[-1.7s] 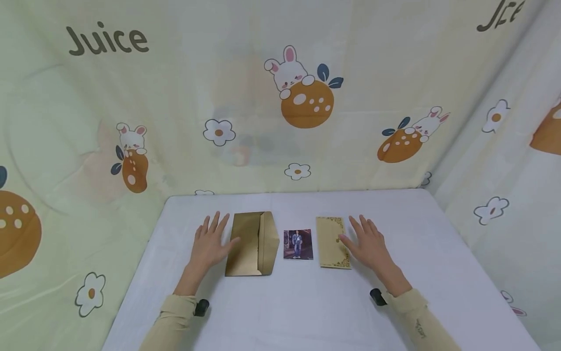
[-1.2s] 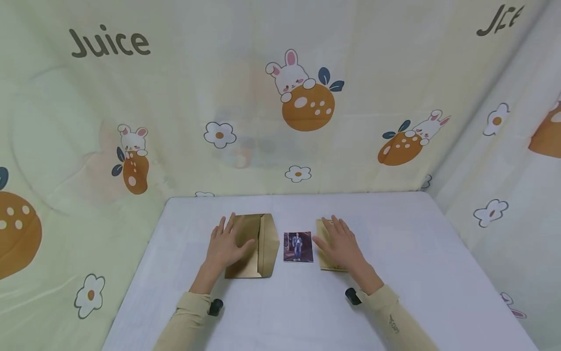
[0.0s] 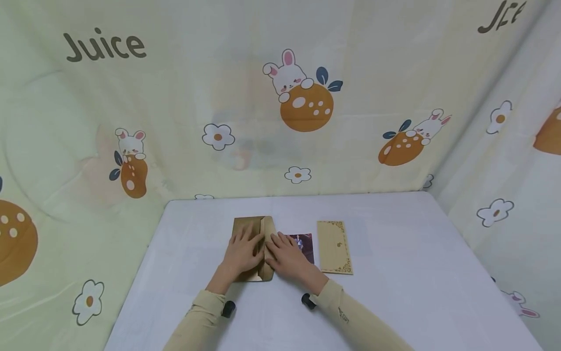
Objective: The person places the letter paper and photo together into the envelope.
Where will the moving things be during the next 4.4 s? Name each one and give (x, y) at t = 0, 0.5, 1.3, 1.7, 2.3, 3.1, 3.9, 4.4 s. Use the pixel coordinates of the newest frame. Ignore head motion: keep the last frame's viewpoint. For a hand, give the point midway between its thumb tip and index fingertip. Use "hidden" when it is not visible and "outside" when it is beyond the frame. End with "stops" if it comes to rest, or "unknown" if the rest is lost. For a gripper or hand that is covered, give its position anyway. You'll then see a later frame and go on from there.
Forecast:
purple photo of a person: (300, 248) (300, 248) (300, 248) (299, 249) (300, 246) (286, 243) (262, 251) (260, 253)
left hand: (272, 239) (272, 245) (267, 250) stops
right hand: (277, 247) (277, 249) (300, 238) (318, 236) (320, 232) (308, 229) (278, 234) (271, 235)

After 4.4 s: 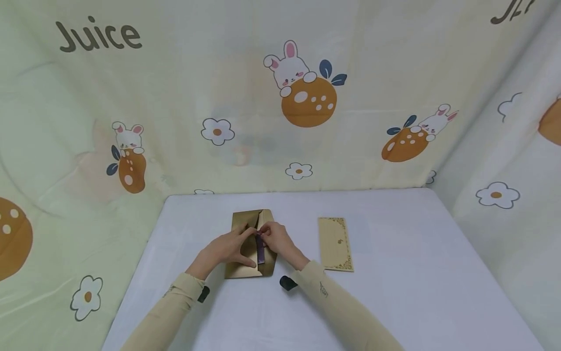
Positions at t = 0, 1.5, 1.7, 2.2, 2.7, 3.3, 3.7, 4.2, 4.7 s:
tan letter paper with ornate border: (335, 244) (335, 244) (335, 244) (335, 244) (335, 242) (328, 235) (314, 235) (287, 240) (271, 239)
right hand: (271, 232) (313, 232) (330, 232) (351, 231) (356, 232) (348, 222) (333, 223) (308, 227) (292, 225)

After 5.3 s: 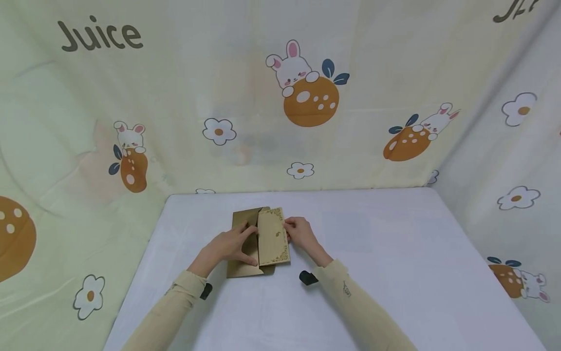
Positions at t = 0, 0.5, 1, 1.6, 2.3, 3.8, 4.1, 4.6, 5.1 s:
right hand: (292, 222) (291, 222) (291, 221) (288, 224) (290, 224) (291, 221) (290, 221) (290, 221) (280, 224)

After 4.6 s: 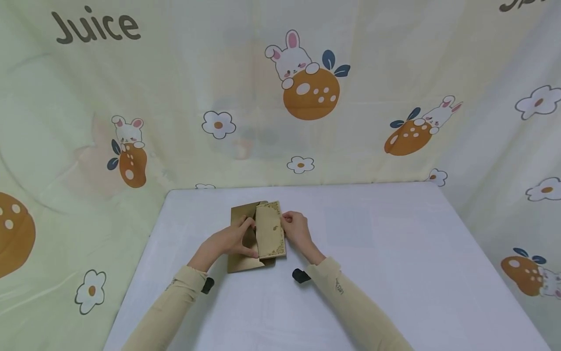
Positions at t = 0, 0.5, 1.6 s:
tan letter paper with ornate border: (271, 230) (263, 231) (260, 237)
right hand: (290, 216) (280, 218) (267, 224)

